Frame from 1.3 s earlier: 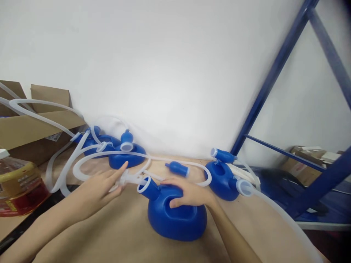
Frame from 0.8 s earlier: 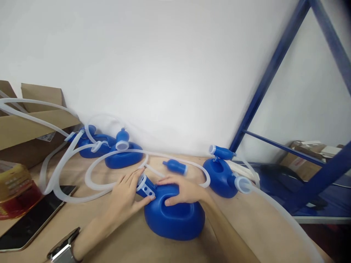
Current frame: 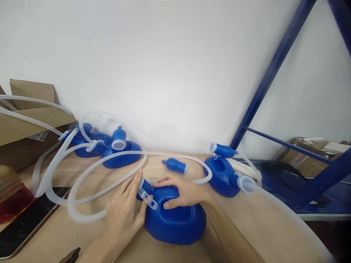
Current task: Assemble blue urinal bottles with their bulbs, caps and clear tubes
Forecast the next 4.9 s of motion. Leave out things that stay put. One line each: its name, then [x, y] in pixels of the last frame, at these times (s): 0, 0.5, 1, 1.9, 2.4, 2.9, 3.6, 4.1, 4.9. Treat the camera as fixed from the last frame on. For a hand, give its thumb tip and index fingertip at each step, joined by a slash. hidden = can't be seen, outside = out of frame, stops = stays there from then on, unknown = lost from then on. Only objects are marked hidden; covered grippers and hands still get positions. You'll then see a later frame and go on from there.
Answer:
blue urinal bottle: [174, 216] [176, 223] [174, 222] [168, 217] [120, 208] [114, 204] stops
blue bulb with handle: [174, 165] [174, 165] [174, 165] [174, 165] [174, 165] [174, 165] [172, 166] [177, 154] [186, 161]
clear tube with connector cap: [134, 153] [126, 149] [129, 148] [124, 146] [110, 149] [109, 148] [91, 141] [91, 143] [97, 144]
left hand: [145, 193]/[142, 171] [151, 214]/[157, 178] [154, 189]/[152, 193] [143, 202]/[143, 196] [88, 195]/[100, 180] [145, 156]/[148, 155] [114, 120]/[128, 119] [132, 130]/[136, 130] [150, 165]/[159, 159]
right hand: [162, 215]/[152, 185] [160, 210]/[152, 188] [156, 194]/[157, 198] [158, 183]/[155, 181] [158, 197]/[154, 188] [166, 175]/[161, 169] [177, 163]/[174, 159] [178, 163]/[179, 148] [191, 168]/[186, 150]

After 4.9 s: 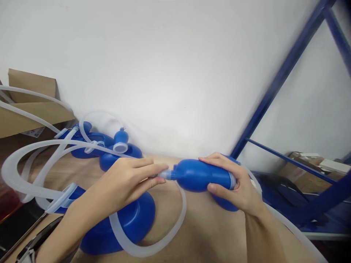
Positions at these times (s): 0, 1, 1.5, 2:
blue bulb with handle: [202, 176] [200, 186] [221, 164] [205, 171]
left hand: [161, 177]/[169, 170] [167, 178]/[178, 172] [168, 167]/[171, 162] [168, 168]/[168, 180]
right hand: [205, 183]/[198, 162] [207, 174]/[200, 169] [225, 161]/[216, 153] [209, 172]/[203, 157]

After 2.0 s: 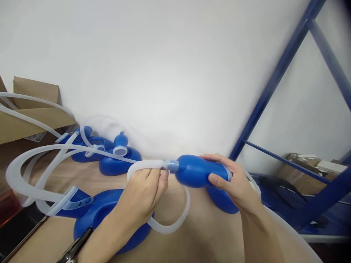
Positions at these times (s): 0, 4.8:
blue bulb with handle: [200, 172] [166, 150]
clear tube with connector cap: [104, 153] [120, 166]
blue urinal bottle: [222, 199] [225, 217]
clear tube with connector cap: [291, 232] outside
right hand: [204, 172]/[199, 159] [220, 192]/[224, 171]

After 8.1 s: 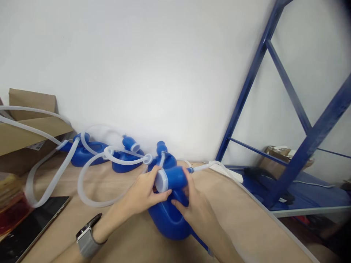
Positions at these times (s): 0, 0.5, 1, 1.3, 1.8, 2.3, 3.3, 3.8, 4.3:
blue urinal bottle: [171, 215] [173, 210] [165, 203] [165, 203] [172, 197] [169, 203] [176, 199] [174, 195] [176, 193]
blue bulb with handle: [173, 178] [167, 175] [161, 175] [155, 179] [168, 167] [154, 181] [165, 177] [163, 171] [150, 164]
clear tube with connector cap: [244, 190] [223, 173] stops
clear cap with strap: [160, 180] [154, 177] [149, 175] [145, 174] [139, 173] [132, 204] stops
white sealing ring: hidden hidden hidden hidden [156, 163] [139, 185] [143, 207] [136, 201] [136, 201]
left hand: [169, 188]/[164, 174] [162, 186]/[158, 177] [152, 163]/[154, 174] [147, 170]/[147, 179] [144, 170]/[142, 168] [136, 199]/[137, 192] [138, 218]/[138, 214] [150, 180]/[152, 155] [144, 161]/[145, 157]
right hand: [177, 196]/[183, 166] [171, 185]/[172, 165] [164, 183]/[164, 166] [156, 186]/[157, 171] [169, 174]/[172, 157] [157, 186]/[152, 170] [165, 186]/[165, 166] [160, 183]/[164, 162] [173, 161]/[165, 163]

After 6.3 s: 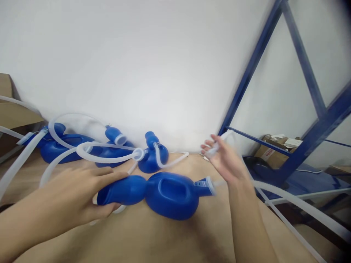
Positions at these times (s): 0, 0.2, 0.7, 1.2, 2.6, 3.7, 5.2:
blue urinal bottle: [172, 195] [172, 195] [172, 195] [165, 199] [162, 202] [163, 203] [169, 207]
blue bulb with handle: [123, 191] [127, 189] [128, 179] [128, 176] stops
clear tube with connector cap: [255, 186] [260, 179] [258, 198] [263, 188] [248, 220] stops
left hand: [116, 199]/[128, 178] [127, 188]/[135, 170] [131, 174]/[119, 182] [154, 189]/[153, 170] [160, 210]/[157, 179] [159, 210]/[157, 180] [163, 215]/[159, 185]
right hand: [217, 135]/[213, 141] [191, 153]/[194, 164] [193, 176]/[196, 181] [181, 174]/[186, 177] [190, 163]/[190, 171] [188, 160]/[183, 165] [189, 158]/[190, 167]

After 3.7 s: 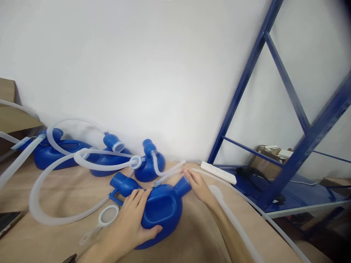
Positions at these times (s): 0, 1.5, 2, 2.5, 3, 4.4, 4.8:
blue urinal bottle: [158, 214] [164, 218] [175, 228] [176, 234] [175, 222] [181, 202] [181, 202]
blue bulb with handle: [124, 185] [124, 185] [124, 185] [124, 185] [124, 185] [111, 227] [110, 244]
white sealing ring: [188, 178] [190, 181] [174, 173] [150, 202] [147, 204] [91, 217] [83, 245]
left hand: [154, 223]/[153, 189] [157, 228]/[154, 195] [172, 248]/[181, 222] [156, 205]/[140, 218] [152, 205]/[134, 217] [93, 216]/[97, 205] [93, 236]/[104, 217]
right hand: [185, 169]/[180, 174] [185, 167]/[186, 177] [170, 185]/[172, 175] [155, 222]/[143, 202] [152, 238]/[149, 211] [111, 243]/[116, 206] [108, 253]/[114, 221]

